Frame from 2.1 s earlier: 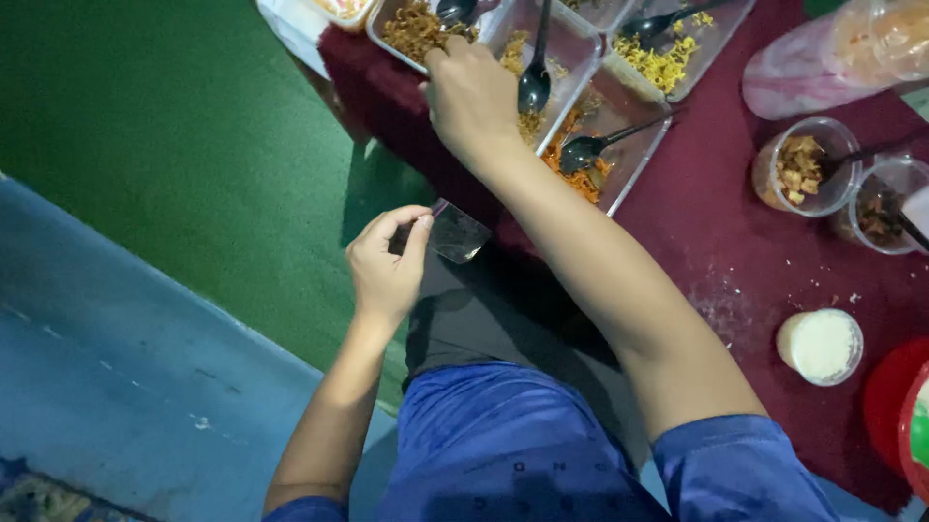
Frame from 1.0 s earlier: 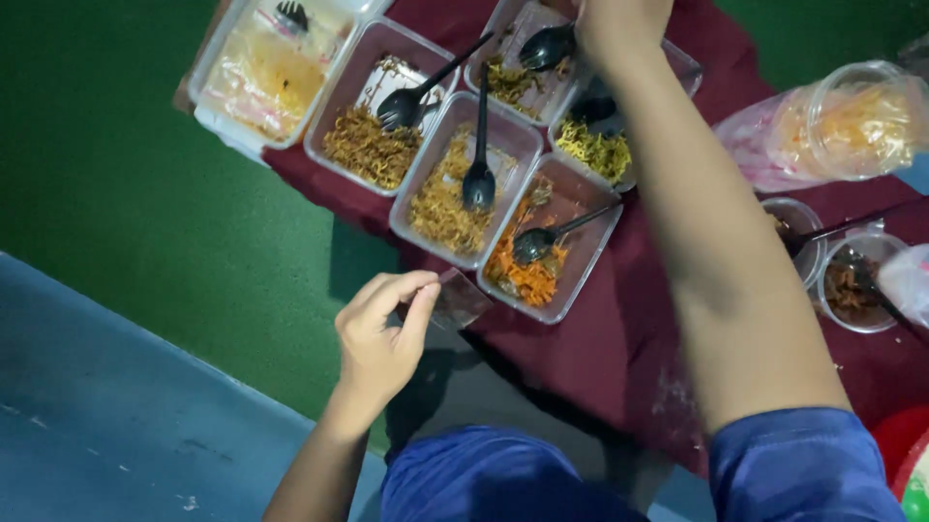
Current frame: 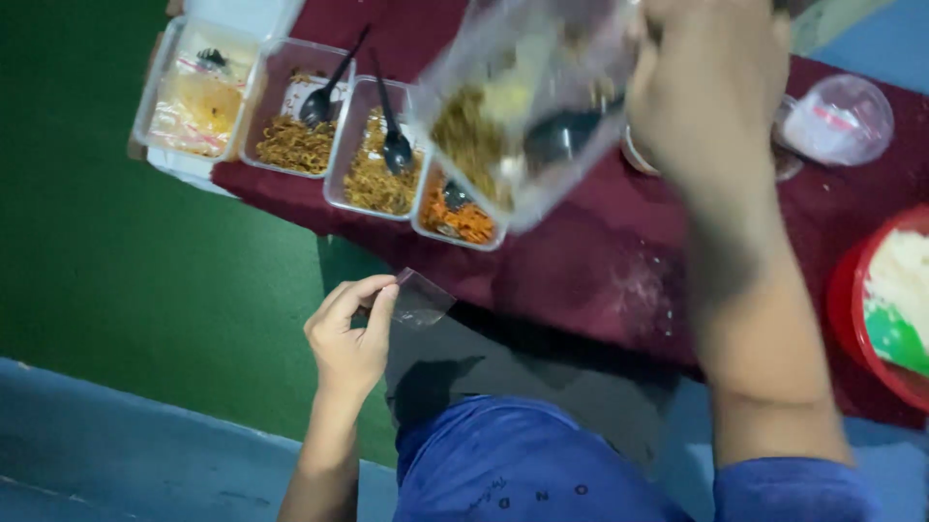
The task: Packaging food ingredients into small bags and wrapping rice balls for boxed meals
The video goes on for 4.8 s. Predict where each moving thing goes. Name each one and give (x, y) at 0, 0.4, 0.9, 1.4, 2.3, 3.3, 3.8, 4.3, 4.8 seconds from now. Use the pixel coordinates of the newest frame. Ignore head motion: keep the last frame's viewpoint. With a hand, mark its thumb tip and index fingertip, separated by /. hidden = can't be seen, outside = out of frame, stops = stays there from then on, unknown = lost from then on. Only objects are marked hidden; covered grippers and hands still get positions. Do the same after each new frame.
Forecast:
small clear zip bag: (421, 299) (485, 297) (555, 278) (631, 320) (618, 338) (629, 334) (608, 351) (610, 326) (588, 285)
clear rectangular tub of green noodles: (531, 192) (581, 254) (633, 268) stops
black plastic spork: (552, 192) (616, 284) (703, 323) (703, 323) (703, 323) (703, 323) (703, 323) (703, 323) (672, 293)
left hand: (390, 285)/(393, 282) (458, 292)/(462, 290) (533, 277)/(536, 278) (616, 340)/(613, 338) (604, 360)/(622, 362) (614, 324)/(620, 325) (616, 370)/(616, 358) (599, 333)/(599, 330) (566, 283)/(570, 284)

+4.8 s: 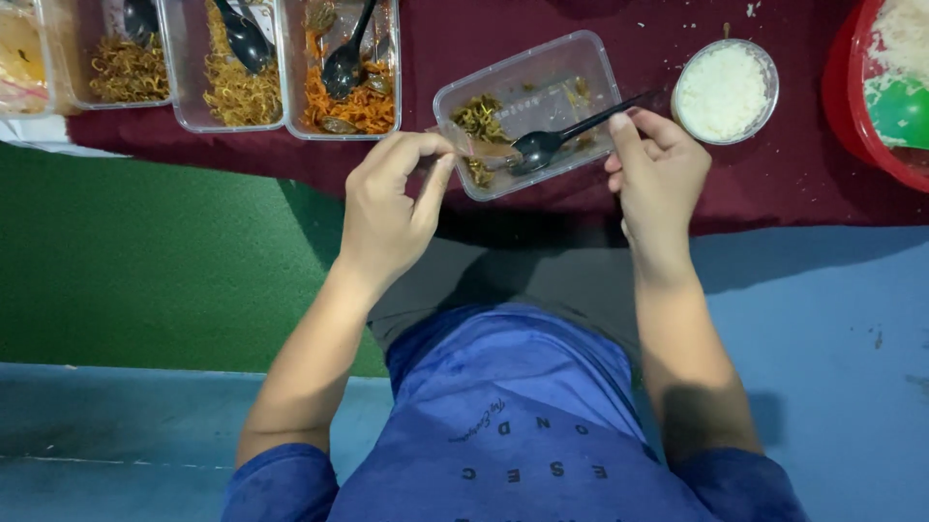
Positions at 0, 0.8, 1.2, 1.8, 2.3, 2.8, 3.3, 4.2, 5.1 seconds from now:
small clear zip bag: (478, 149) (478, 127) (473, 126) (467, 122) (480, 119) (479, 122) (489, 116) (510, 120) (496, 115)
black plastic spork: (573, 132) (578, 130) (606, 104) (638, 130) (573, 139) (579, 132) (640, 125) (616, 123) (660, 97)
left hand: (451, 154)/(455, 155) (452, 132)/(457, 133) (444, 131)/(450, 128) (433, 130)/(437, 128) (455, 130)/(460, 128) (461, 121)/(458, 122) (473, 117)/(476, 115) (508, 129)/(491, 137) (482, 127)/(480, 132)
right hand: (616, 117)/(630, 114) (624, 101)/(629, 106) (637, 115)/(634, 110) (660, 117)/(651, 127) (595, 119)/(588, 117) (611, 114)/(602, 116) (692, 108)/(678, 110) (626, 110)/(629, 108) (670, 96)/(656, 106)

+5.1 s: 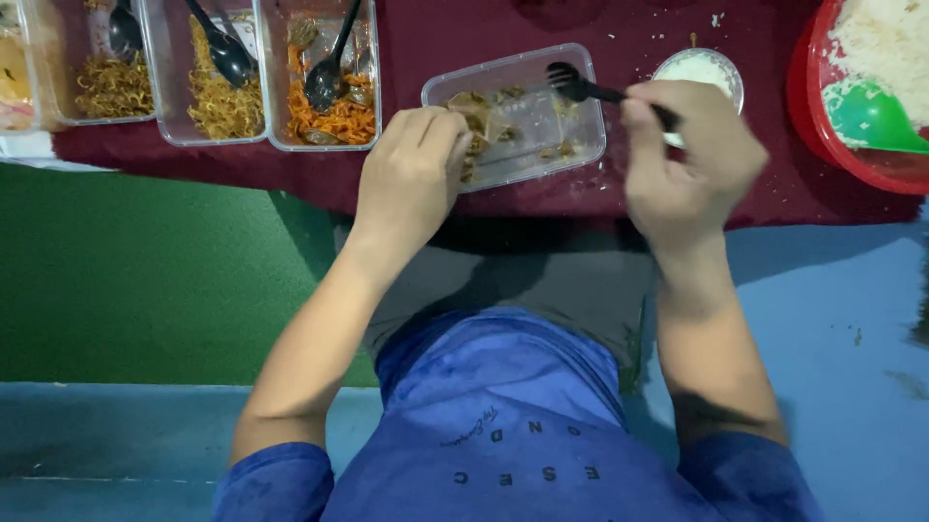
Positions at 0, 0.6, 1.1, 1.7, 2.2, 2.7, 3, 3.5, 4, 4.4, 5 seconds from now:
small clear zip bag: (475, 119) (466, 130) (476, 142) (446, 98) (456, 107) (461, 111) (483, 117) (494, 130) (490, 130) (488, 127) (480, 120)
black plastic spork: (604, 94) (579, 107) (515, 117) (578, 111) (523, 136) (577, 119) (620, 93) (562, 95) (560, 99) (569, 103) (563, 114)
left hand: (462, 131)/(460, 136) (459, 148)/(452, 150) (458, 162)/(455, 164) (420, 119)/(420, 121) (432, 118)/(432, 122) (442, 119)/(440, 117) (460, 126)/(466, 120) (483, 141)/(478, 128) (475, 142)/(473, 133) (463, 137)/(474, 131) (460, 138)/(469, 127)
right hand: (637, 97)/(625, 107) (581, 131)/(583, 132) (536, 138)/(533, 136) (616, 99)/(600, 110) (559, 116)/(551, 123) (642, 97)/(629, 104) (703, 63)/(683, 76) (584, 74)/(589, 75) (587, 79)/(590, 86) (604, 88)/(603, 91) (597, 107)/(593, 105)

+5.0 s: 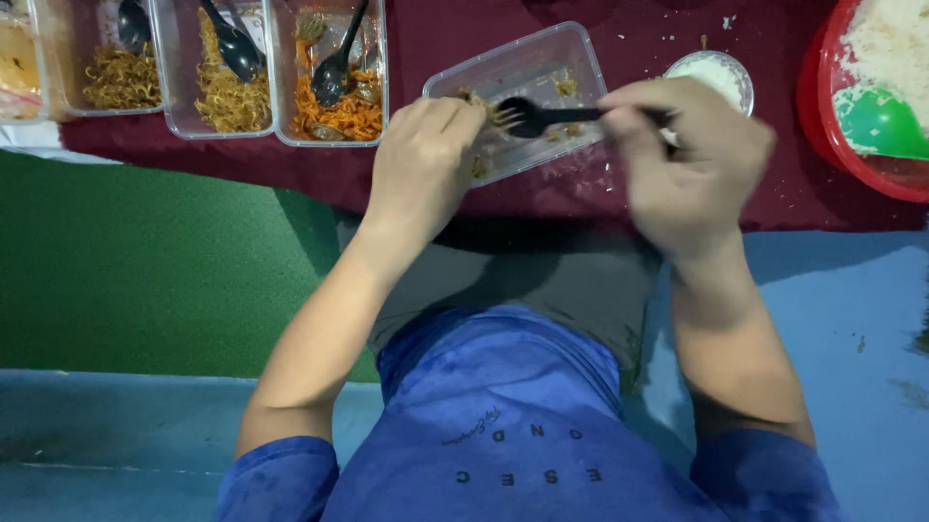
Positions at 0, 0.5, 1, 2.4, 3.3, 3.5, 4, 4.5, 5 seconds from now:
small clear zip bag: (488, 119) (453, 111) (458, 133) (426, 117) (460, 128) (476, 126) (488, 119) (488, 129) (477, 124)
black plastic spork: (572, 115) (515, 121) (508, 126) (588, 118) (594, 110) (606, 101) (563, 114) (553, 141) (594, 116)
left hand: (467, 136)/(477, 126) (432, 119)/(434, 115) (432, 132)/(443, 111) (424, 126)/(426, 120) (453, 129)/(454, 127) (468, 128)/(466, 126) (482, 130)/(473, 127) (478, 125)/(479, 132) (476, 121)/(465, 122)
right hand: (607, 108)/(602, 106) (536, 138)/(528, 138) (533, 141)/(524, 137) (625, 98)/(612, 105) (667, 83)/(645, 91) (684, 73)/(659, 83) (605, 116)/(600, 109) (584, 139)/(579, 139) (643, 102)/(631, 105)

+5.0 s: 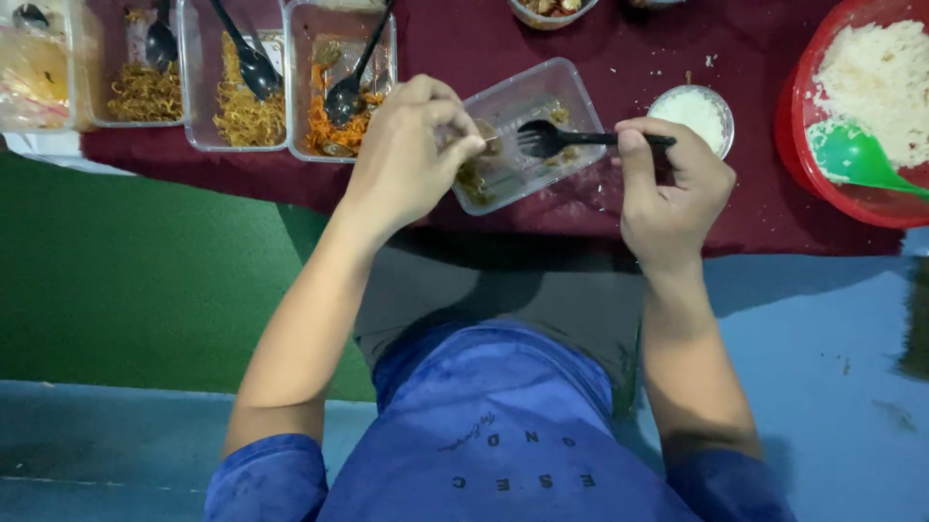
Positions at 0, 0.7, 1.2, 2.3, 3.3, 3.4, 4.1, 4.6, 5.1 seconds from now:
small clear zip bag: (479, 145) (527, 208) (523, 254) (505, 249) (590, 234) (600, 236) (545, 258) (574, 235) (595, 172)
clear rectangular tub of green noodles: (520, 136) (520, 136) (520, 136) (520, 136) (520, 133) (518, 130) (494, 125) (494, 125) (483, 138)
black plastic spork: (586, 139) (558, 132) stops
left hand: (478, 142)/(468, 143) (520, 194)/(518, 191) (518, 239)/(526, 232) (501, 246)/(500, 252) (501, 212)/(490, 193) (490, 201)/(482, 196) (540, 259)/(544, 252) (495, 217)/(484, 205) (416, 152)/(405, 126)
right hand: (631, 128)/(621, 130) (551, 203)/(587, 162) (524, 238)/(520, 238) (510, 243)/(509, 246) (611, 224)/(609, 224) (621, 223)/(620, 225) (551, 258)/(552, 256) (592, 223)/(597, 224) (617, 161)/(628, 140)

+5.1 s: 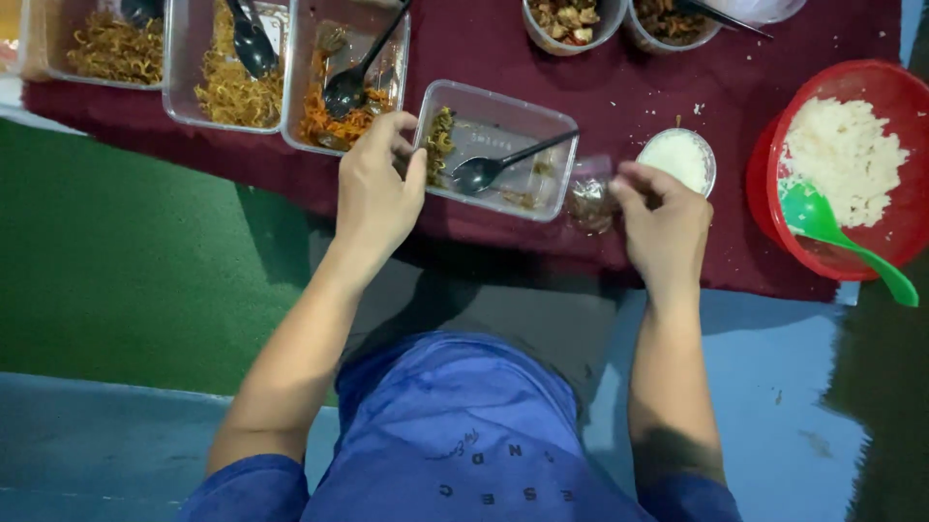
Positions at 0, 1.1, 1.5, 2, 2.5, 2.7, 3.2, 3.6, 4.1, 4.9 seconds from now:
small clear zip bag: (591, 196) (583, 167) (618, 157) (619, 163) stops
clear rectangular tub of green noodles: (495, 149) (497, 162) (497, 162) (497, 162) (497, 162) (493, 174) (396, 47) outside outside outside
black plastic spork: (508, 161) (508, 161) (508, 161) (507, 185) (557, 187) (541, 198) (450, 73) outside outside outside
left hand: (421, 153)/(415, 125) (406, 160)/(402, 137) (420, 171)/(418, 150) (426, 183)/(422, 160) (431, 166)/(411, 140) (426, 154)/(422, 151) (309, 79)/(318, 78) outside outside (494, 3)/(492, 4)
right hand: (613, 188)/(626, 170) (565, 196)/(571, 182) (586, 175)/(598, 152) (541, 183)/(542, 171) (581, 203)/(587, 191) (561, 210)/(568, 193) (585, 196)/(609, 155) (541, 242)/(550, 204) (554, 249)/(562, 216) (586, 228)/(587, 227)

